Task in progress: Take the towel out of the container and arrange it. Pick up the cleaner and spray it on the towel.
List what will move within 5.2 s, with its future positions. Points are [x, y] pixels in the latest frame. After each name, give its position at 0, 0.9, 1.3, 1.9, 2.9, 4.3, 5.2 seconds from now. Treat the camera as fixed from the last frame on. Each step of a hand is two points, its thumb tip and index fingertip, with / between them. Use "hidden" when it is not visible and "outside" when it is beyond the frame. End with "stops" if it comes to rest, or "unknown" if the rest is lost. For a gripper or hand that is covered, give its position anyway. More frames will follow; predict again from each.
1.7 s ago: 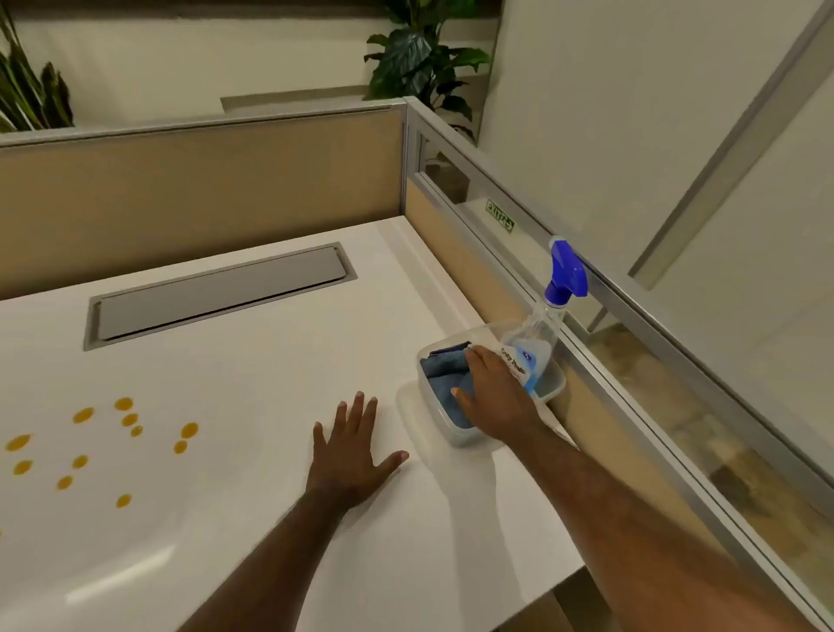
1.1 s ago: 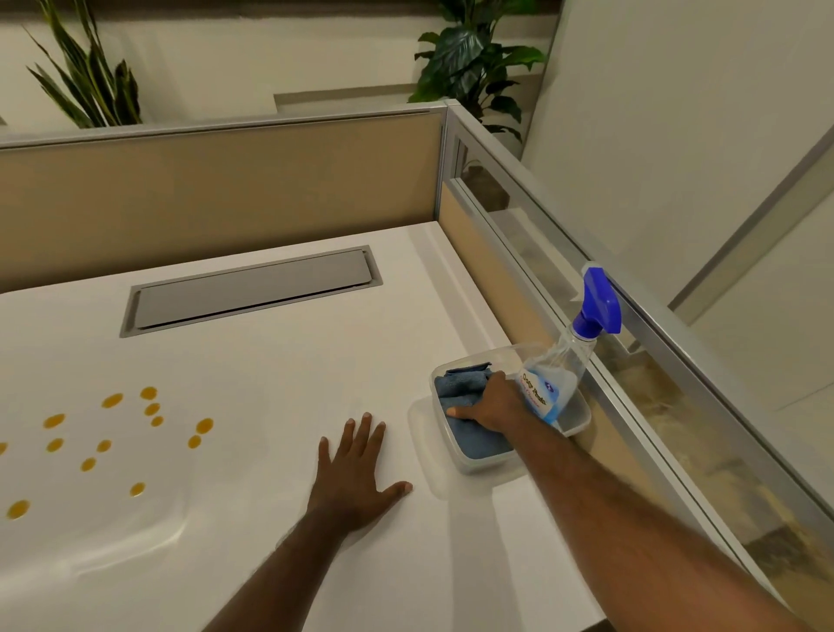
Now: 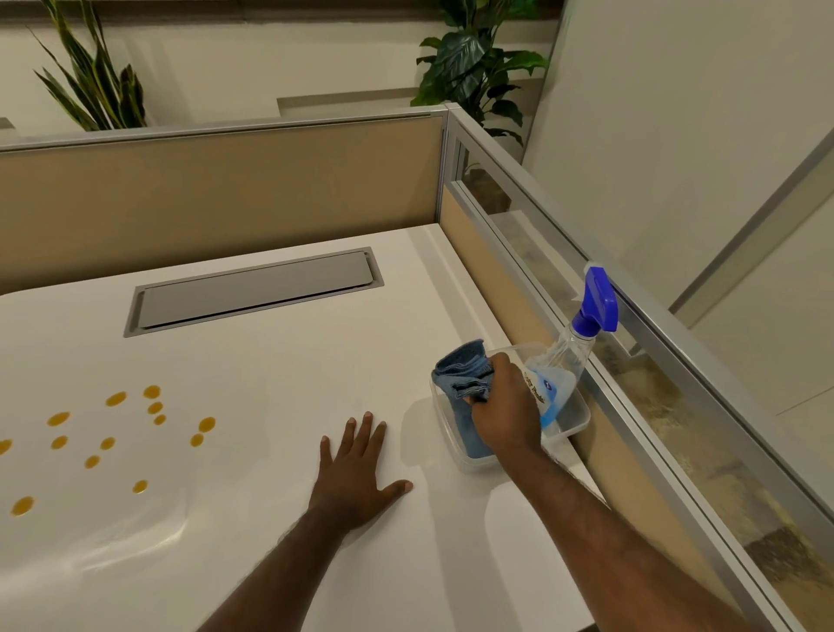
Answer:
blue towel: [465, 391] [317, 371] [322, 374] [325, 369] [293, 349] [276, 322] [271, 324]
spray bottle of blue cleaner: [567, 358] [567, 358] [567, 358] [567, 358] [549, 362] [363, 411] [367, 437]
left hand: [410, 478]/[378, 417] [310, 368]/[340, 359] [299, 363]/[334, 356] [305, 352]/[320, 346] [250, 327]/[275, 319] [247, 302]/[278, 287] [227, 300]/[265, 290]
right hand: [465, 390]/[487, 365] [341, 384]/[330, 321] [351, 389]/[352, 324] [391, 436]/[398, 397] [554, 294]/[551, 300] [281, 326]/[294, 328] [296, 339]/[318, 360]

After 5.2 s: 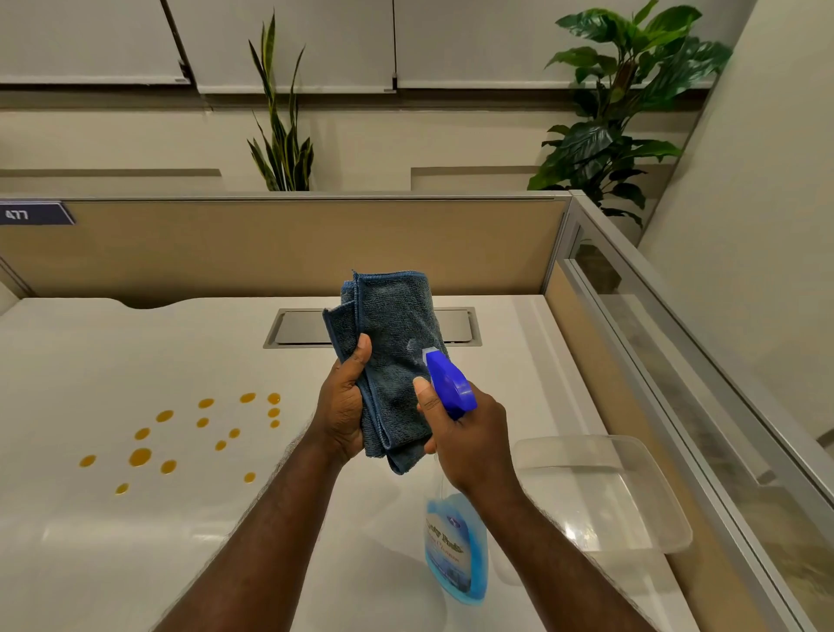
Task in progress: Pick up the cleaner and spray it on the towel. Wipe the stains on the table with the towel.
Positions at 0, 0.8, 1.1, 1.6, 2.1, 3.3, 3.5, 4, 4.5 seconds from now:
blue towel: [392, 365] [383, 369] [375, 387] [346, 413] [298, 451] [319, 571] [327, 513] [272, 497] [301, 469]
spray bottle of blue cleaner: [453, 489] [452, 489] [470, 468] [444, 461] [445, 457] [442, 471] stops
left hand: [367, 339]/[392, 335] [356, 344]/[385, 343] [343, 362]/[372, 366] [307, 393]/[348, 390] [257, 428]/[302, 427] [138, 612]/[145, 572] [82, 596]/[73, 552] [40, 587]/[49, 524] [50, 572]/[52, 518]
right hand: [421, 384]/[430, 405] [425, 398]/[435, 409] [460, 393]/[463, 403] [435, 395]/[447, 396] [419, 431]/[468, 407] [315, 557]/[337, 527] [312, 511]/[337, 498] [222, 507]/[270, 470] [264, 475]/[303, 438]

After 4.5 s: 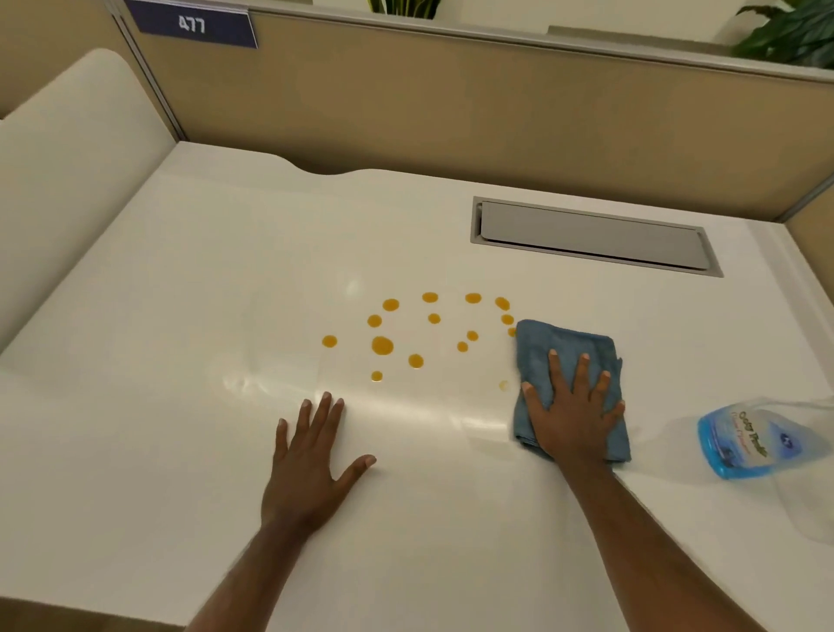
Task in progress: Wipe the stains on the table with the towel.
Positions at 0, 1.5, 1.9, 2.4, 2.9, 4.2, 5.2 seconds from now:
blue towel: [569, 388] [369, 335] [491, 331] [512, 403] [348, 364] [363, 389] [389, 285]
left hand: [367, 454]/[336, 398] [364, 451]/[331, 405] [364, 452]/[332, 404] [365, 452]/[332, 405] [341, 440]/[310, 403] [337, 443]/[306, 402] [344, 445]/[311, 403]
right hand: [527, 387]/[560, 355] [343, 344]/[347, 305] [465, 335]/[479, 301] [473, 399]/[485, 365] [311, 376]/[312, 336] [328, 404]/[323, 361] [363, 283]/[370, 259]

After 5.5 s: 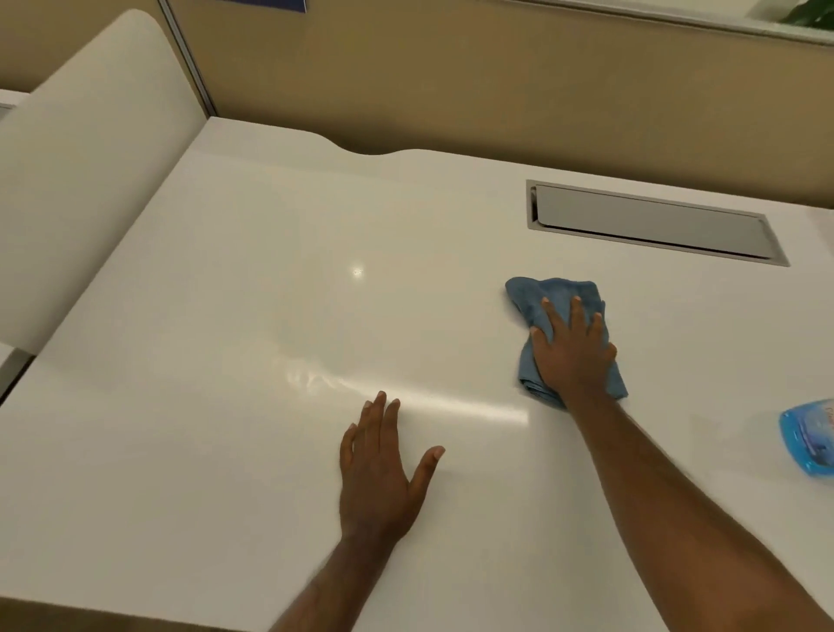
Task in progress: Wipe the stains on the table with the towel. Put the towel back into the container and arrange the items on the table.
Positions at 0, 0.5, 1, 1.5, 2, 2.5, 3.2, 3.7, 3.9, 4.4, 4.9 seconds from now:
blue towel: [568, 339] [697, 474] [585, 477] [390, 454] [376, 357] [582, 407] outside hidden hidden outside outside
left hand: [434, 445]/[393, 401] [434, 449]/[396, 403] [371, 436]/[331, 392] [296, 429]/[260, 393] [282, 430]/[257, 394] [314, 422]/[293, 381] [692, 527]/[684, 478] outside outside outside outside
right hand: [541, 336]/[556, 305] [655, 453]/[681, 428] [536, 443]/[549, 411] [378, 447]/[376, 401] [385, 349]/[385, 312] [596, 379]/[592, 371] [808, 533]/[770, 491] outside outside outside outside

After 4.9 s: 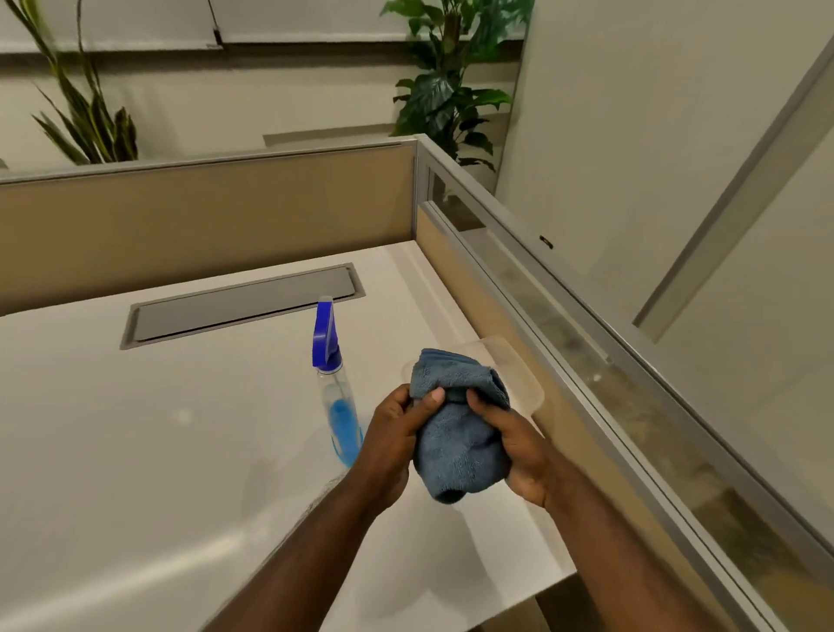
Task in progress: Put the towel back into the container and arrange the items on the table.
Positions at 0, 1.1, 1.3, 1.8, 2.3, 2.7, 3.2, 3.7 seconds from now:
blue towel: [457, 424] [454, 392] [454, 390] [454, 388] [444, 388] [462, 381] stops
spray bottle of blue cleaner: [336, 391] [336, 391] [336, 391] [336, 391] [336, 391] [336, 391] [398, 329] [509, 323]
left hand: [445, 392]/[447, 386] [438, 493]/[394, 438] [438, 492]/[393, 437] [438, 490]/[392, 439] [410, 495]/[388, 459] [363, 496]/[312, 461] [361, 500]/[313, 462] [361, 505]/[317, 465]
right hand: [461, 391]/[446, 391] [442, 383]/[459, 385] [455, 386]/[471, 363] [431, 419]/[426, 396] [420, 390]/[417, 376] [311, 426]/[346, 367] [375, 347]/[403, 321] [489, 338]/[522, 308]

